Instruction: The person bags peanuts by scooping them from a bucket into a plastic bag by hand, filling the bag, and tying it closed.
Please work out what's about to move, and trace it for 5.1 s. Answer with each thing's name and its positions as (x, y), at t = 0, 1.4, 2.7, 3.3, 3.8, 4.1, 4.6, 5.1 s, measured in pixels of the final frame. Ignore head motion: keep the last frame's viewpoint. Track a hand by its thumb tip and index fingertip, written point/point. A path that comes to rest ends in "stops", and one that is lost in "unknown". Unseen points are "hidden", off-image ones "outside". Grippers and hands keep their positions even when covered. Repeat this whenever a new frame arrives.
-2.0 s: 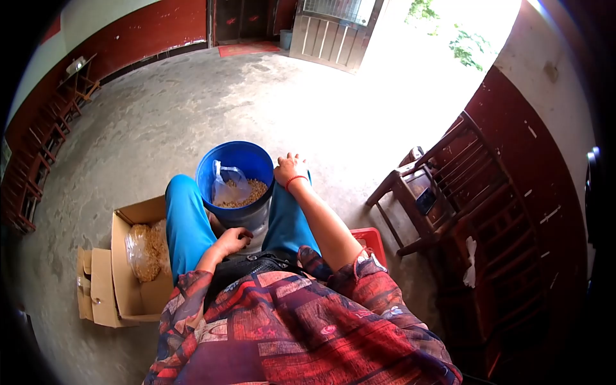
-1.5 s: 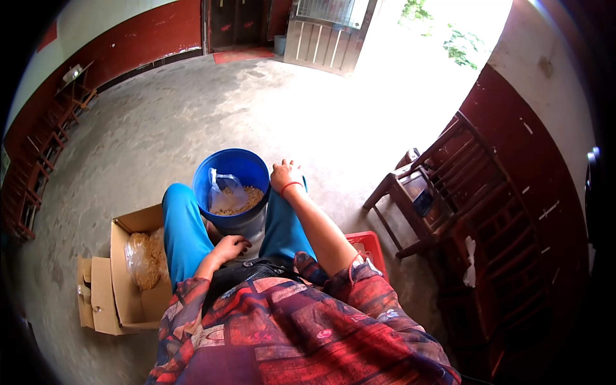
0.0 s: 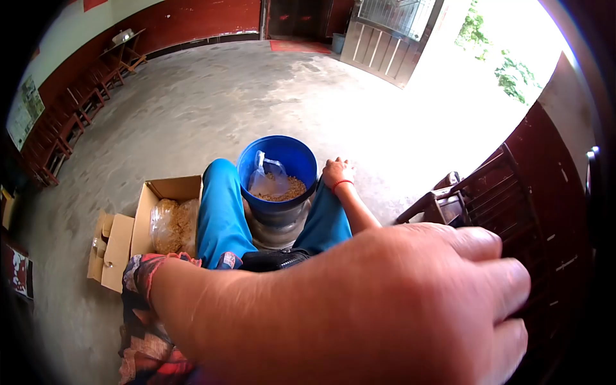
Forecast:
left hand: (469, 361)/(481, 358) outside unknown

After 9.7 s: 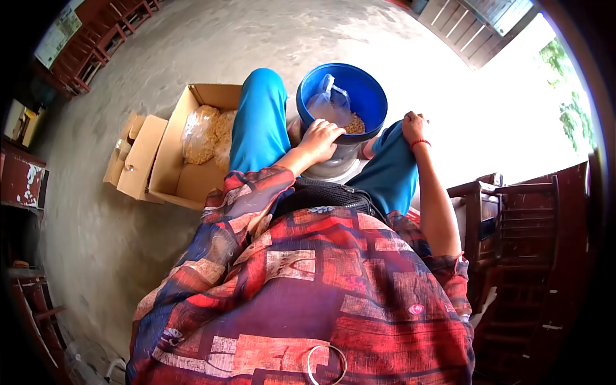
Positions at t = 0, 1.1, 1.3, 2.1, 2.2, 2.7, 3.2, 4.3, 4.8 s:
clear plastic bag: (329, 102) (329, 102) (329, 102) (329, 102) (329, 102) (329, 102) (329, 102) (344, 91) (336, 90)
left hand: (334, 145)/(344, 132) (327, 145)/(343, 129) (326, 144)/(346, 124) (328, 143)/(340, 132) (328, 143)/(340, 133) (329, 140)/(338, 133) (336, 143)/(335, 132) (330, 92)/(332, 92) (325, 90)/(327, 84)
right hand: (406, 118)/(404, 117) (408, 119)/(406, 118) (408, 119)/(405, 117) (410, 119)/(407, 118) (410, 120)/(408, 119) (412, 121)/(409, 119) (412, 134)/(410, 131) (390, 135)/(387, 127) (328, 124)/(327, 122)

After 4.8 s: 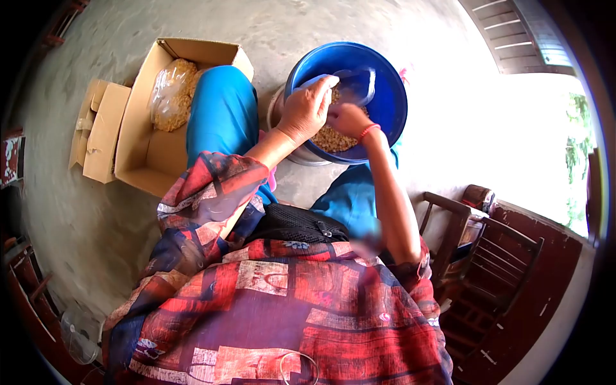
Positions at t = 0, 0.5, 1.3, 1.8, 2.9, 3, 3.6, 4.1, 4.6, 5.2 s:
clear plastic bag: (346, 87) (341, 85) (354, 85) (348, 89) (340, 93) (335, 91) (349, 92) (344, 93) (353, 91) (358, 99)
left hand: (330, 90)/(336, 81) (329, 94)/(337, 81) (330, 93)/(337, 84) (331, 91)/(338, 81) (332, 94)/(335, 83) (332, 94)/(335, 83) (330, 93)/(337, 81) (323, 104)/(328, 92) (321, 99)/(334, 80) (326, 93)/(346, 74)
right hand: (325, 121)/(324, 115) (318, 127)/(319, 123) (323, 127)/(323, 132) (332, 74)/(329, 73) (342, 88)/(349, 78) (330, 95)/(333, 82) (376, 87)/(377, 91) (373, 95)/(372, 100) (343, 116)/(343, 112) (309, 140)/(313, 135)

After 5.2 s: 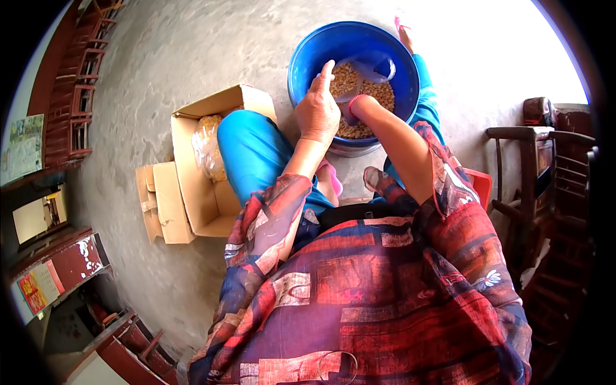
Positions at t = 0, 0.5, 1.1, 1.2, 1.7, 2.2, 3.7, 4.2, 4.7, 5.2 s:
right hand: (345, 133)/(348, 127) (349, 136)/(354, 128) (337, 89)/(337, 94) (334, 74)/(333, 81) (350, 79)/(352, 74) (355, 108)/(359, 86) (332, 130)/(332, 127) (348, 134)/(348, 128) (354, 128)/(359, 126) (345, 118)/(350, 120)

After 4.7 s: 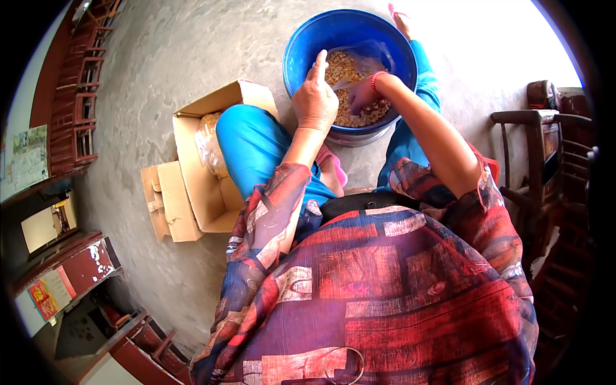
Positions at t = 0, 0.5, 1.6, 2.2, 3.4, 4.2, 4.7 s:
clear plastic bag: (351, 66) (350, 66) (348, 69) (346, 75) (361, 76) (356, 73) (355, 74)
left hand: (320, 79)/(322, 51) (321, 80)/(324, 52) (321, 81)/(327, 56) (324, 84)/(333, 66) (346, 75)/(347, 64) (348, 92)/(345, 65) (356, 102)/(359, 78)
right hand: (354, 117)/(359, 114) (343, 107)/(349, 109) (371, 71)/(367, 59) (369, 66)/(361, 65) (363, 102)/(363, 102) (361, 104)/(360, 93) (362, 110)/(353, 99)

